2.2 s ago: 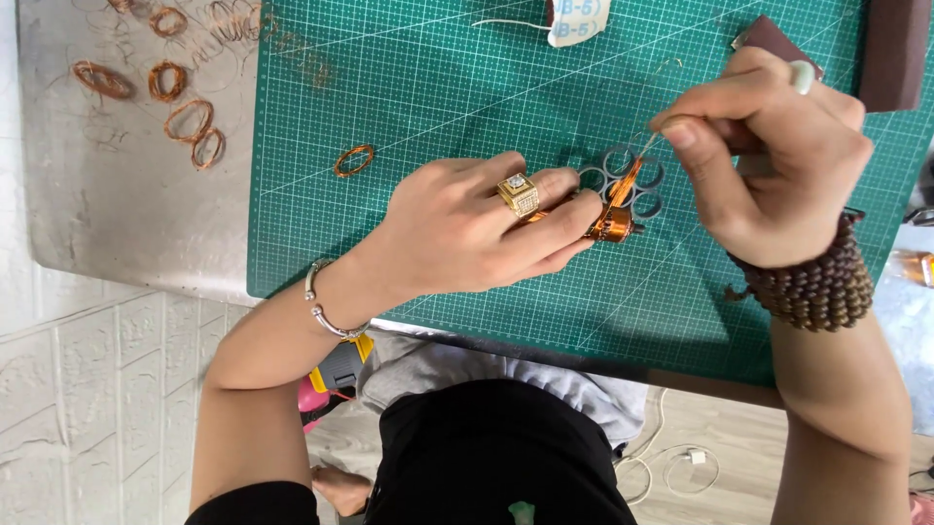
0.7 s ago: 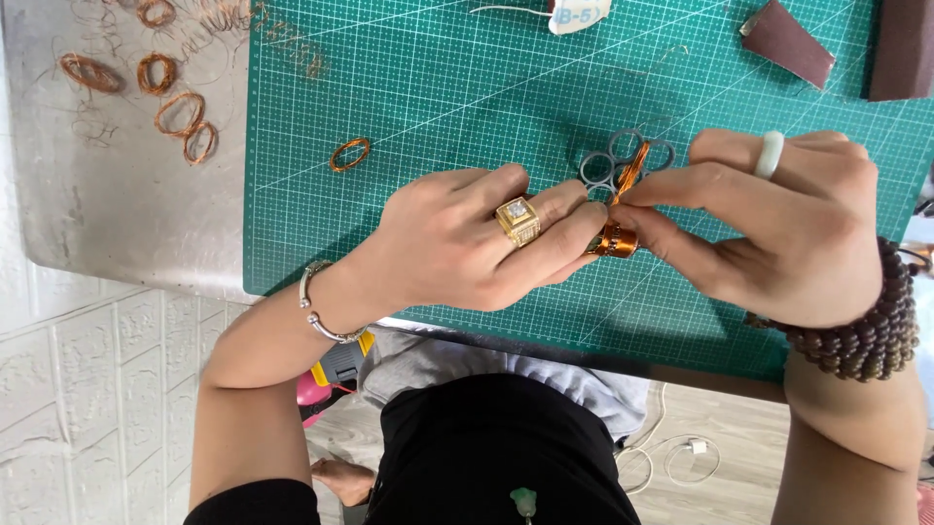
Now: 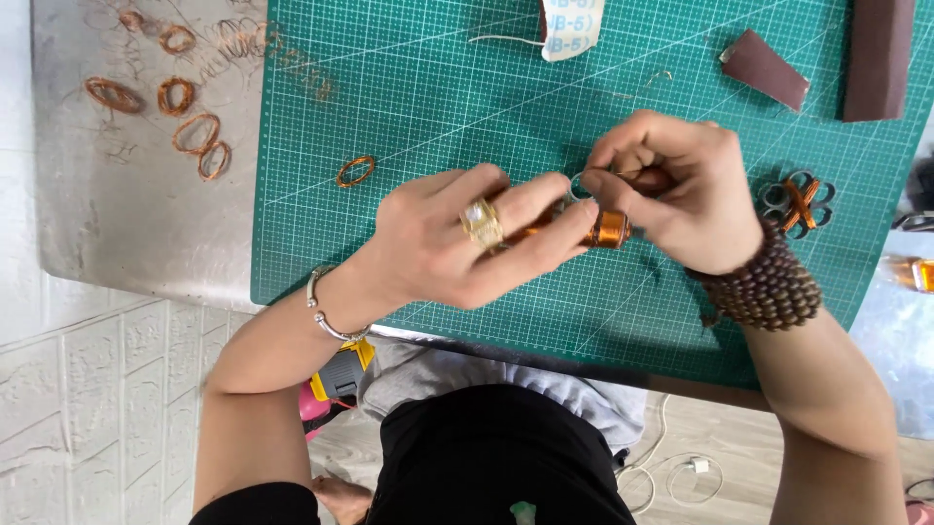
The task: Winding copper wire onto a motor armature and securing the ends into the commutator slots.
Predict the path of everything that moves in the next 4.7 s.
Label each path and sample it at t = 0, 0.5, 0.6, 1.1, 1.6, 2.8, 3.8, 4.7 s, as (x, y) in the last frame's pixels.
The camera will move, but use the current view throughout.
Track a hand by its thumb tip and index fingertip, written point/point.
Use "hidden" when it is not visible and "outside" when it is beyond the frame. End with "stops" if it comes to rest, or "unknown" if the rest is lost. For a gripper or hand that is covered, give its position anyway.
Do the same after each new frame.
copper-wound motor armature: (584, 227) (531, 117) (529, 122) (575, 208) (583, 213) (566, 226) (577, 245) (548, 143)
thin copper wire strand: (579, 182) (562, 169) (560, 176) (589, 177) (585, 176) (613, 177) (598, 172) (570, 161)
left hand: (582, 224)/(586, 206) (541, 145)/(530, 86) (533, 140)/(529, 85) (567, 197)/(570, 176) (579, 212)/(563, 206) (570, 234)/(554, 204) (565, 243)/(563, 221) (557, 174)/(543, 120)
right hand: (585, 172)/(596, 177) (565, 175)/(570, 178) (566, 189)/(569, 183) (594, 164)/(604, 165) (591, 158)/(599, 168) (639, 149)/(646, 145) (609, 139)/(621, 148) (572, 170)/(571, 172)

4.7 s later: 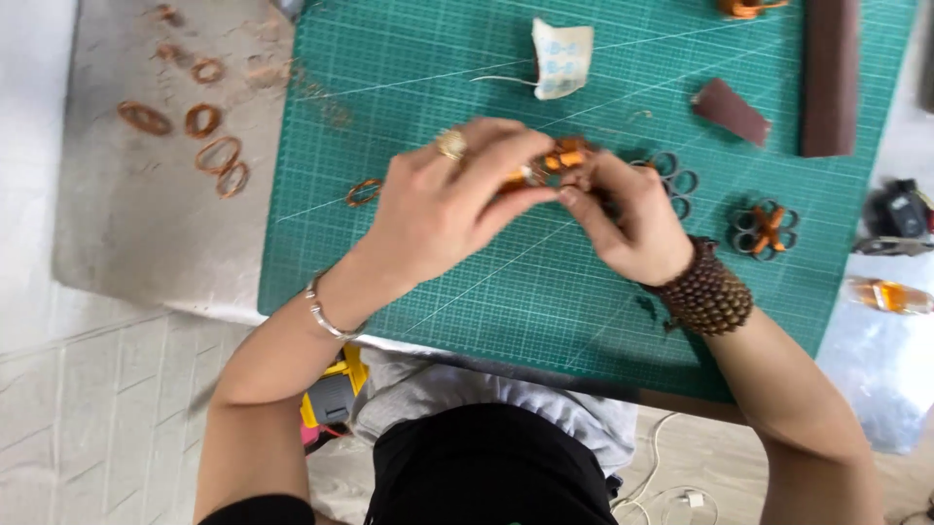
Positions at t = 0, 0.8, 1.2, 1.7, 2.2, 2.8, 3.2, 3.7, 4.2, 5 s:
copper-wound motor armature: (543, 163) (558, 216) (567, 228) (574, 228) (573, 244) (553, 197) (528, 151) (560, 214) (568, 228) (553, 239)
thin copper wire strand: (562, 182) (577, 200) (580, 196) (574, 199) (573, 204) (557, 196) (547, 190) (571, 194) (579, 194) (559, 195)
left hand: (550, 191)/(538, 143) (558, 214)/(560, 194) (573, 233)/(562, 209) (568, 229)/(573, 203) (563, 239)/(562, 226) (563, 216)/(551, 172) (532, 168)/(529, 126) (565, 216)/(557, 184) (565, 230)/(562, 200) (549, 241)/(542, 222)
right hand: (564, 190)/(563, 193) (588, 188)/(592, 189) (588, 182)/(597, 180) (584, 189)/(576, 195) (583, 196)/(582, 196) (571, 195)/(564, 191) (556, 206)/(556, 198) (585, 190)/(584, 188) (582, 184)/(589, 185) (564, 197)/(566, 202)

